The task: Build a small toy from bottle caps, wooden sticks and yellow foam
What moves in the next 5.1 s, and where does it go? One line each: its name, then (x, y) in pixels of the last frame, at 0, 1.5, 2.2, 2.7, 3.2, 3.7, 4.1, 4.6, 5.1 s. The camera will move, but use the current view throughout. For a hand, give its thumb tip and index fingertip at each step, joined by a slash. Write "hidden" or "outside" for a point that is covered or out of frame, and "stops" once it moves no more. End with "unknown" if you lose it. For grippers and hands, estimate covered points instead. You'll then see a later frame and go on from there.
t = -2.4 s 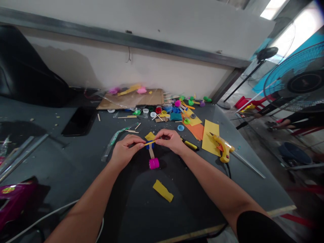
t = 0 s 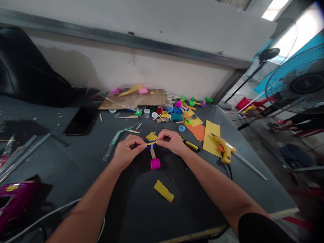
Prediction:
bottle-cap and stick toy with yellow handlebar: (153, 155) (151, 153) (146, 143) (146, 143) (143, 142) stops
short wooden stick: (139, 126) (139, 126) (139, 126) (141, 127) (150, 136) (148, 139) (145, 137) stops
left hand: (146, 145)/(145, 146) (137, 151)/(150, 141) (137, 145)/(140, 136) (137, 145)/(141, 136) (137, 145)/(140, 135) (138, 143)/(139, 130) (141, 144)/(139, 130) (139, 142)/(141, 135) (139, 142)/(140, 136)
right hand: (156, 143)/(158, 142) (157, 164)/(162, 160) (148, 127)/(145, 125) (146, 125)/(144, 124) (149, 141)/(151, 137) (148, 142)/(148, 141) (146, 141)/(147, 140) (146, 143)/(147, 141) (147, 145)/(147, 142)

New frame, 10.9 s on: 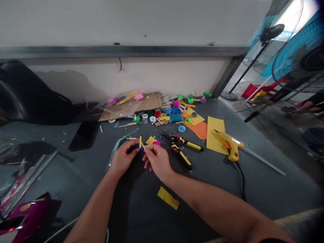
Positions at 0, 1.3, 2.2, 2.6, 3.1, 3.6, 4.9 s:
short wooden stick: (143, 146) (145, 145) (148, 143) (144, 145) (144, 146) (152, 139) hidden
right hand: (146, 151)/(145, 152) (146, 149)/(146, 149) (148, 147)/(149, 147) (146, 150)/(146, 148) (146, 151)/(148, 147) (153, 143)/(152, 140) (140, 145)/(142, 129)

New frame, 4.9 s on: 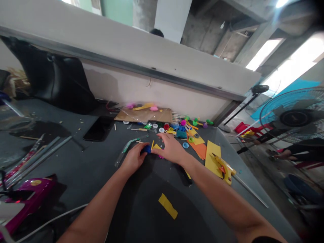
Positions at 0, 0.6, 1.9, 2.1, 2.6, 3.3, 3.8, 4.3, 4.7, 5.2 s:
left hand: (146, 152)/(150, 144) (146, 153)/(150, 145) (146, 147)/(147, 142) (146, 147)/(147, 142) (145, 144)/(146, 140) (148, 148)/(148, 145) (147, 148)/(148, 145) (147, 148)/(148, 143) (142, 147)/(146, 140) (143, 145)/(146, 140)
right hand: (154, 149)/(157, 136) (150, 151)/(153, 144) (146, 159)/(155, 150) (157, 146)/(159, 141) (154, 143)/(152, 141) (154, 143)/(152, 142) (155, 143)/(152, 144) (158, 141)/(153, 136) (196, 127)/(195, 117) (237, 180)/(237, 177)

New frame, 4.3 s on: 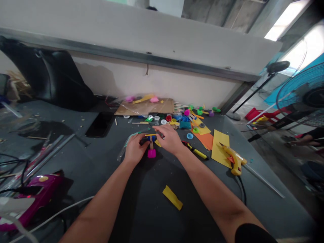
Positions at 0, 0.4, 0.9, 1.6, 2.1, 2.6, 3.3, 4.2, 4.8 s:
yellow hot glue gun: (233, 157) (233, 157) (233, 157) (238, 157) (206, 136) (208, 136) (231, 156) stops
left hand: (148, 141)/(148, 136) (143, 140)/(147, 133) (143, 138)/(145, 133) (139, 144)/(144, 134) (140, 142)/(144, 133) (140, 146)/(146, 133) (139, 143)/(143, 134) (144, 142)/(149, 134) (151, 143)/(152, 137)
right hand: (158, 134)/(153, 129) (198, 116)/(196, 103) (246, 169)/(247, 167) (236, 160)/(238, 165) (208, 144)/(203, 146) (210, 141)/(207, 141) (234, 157)/(239, 165) (161, 148)/(161, 139) (154, 140)/(155, 139)

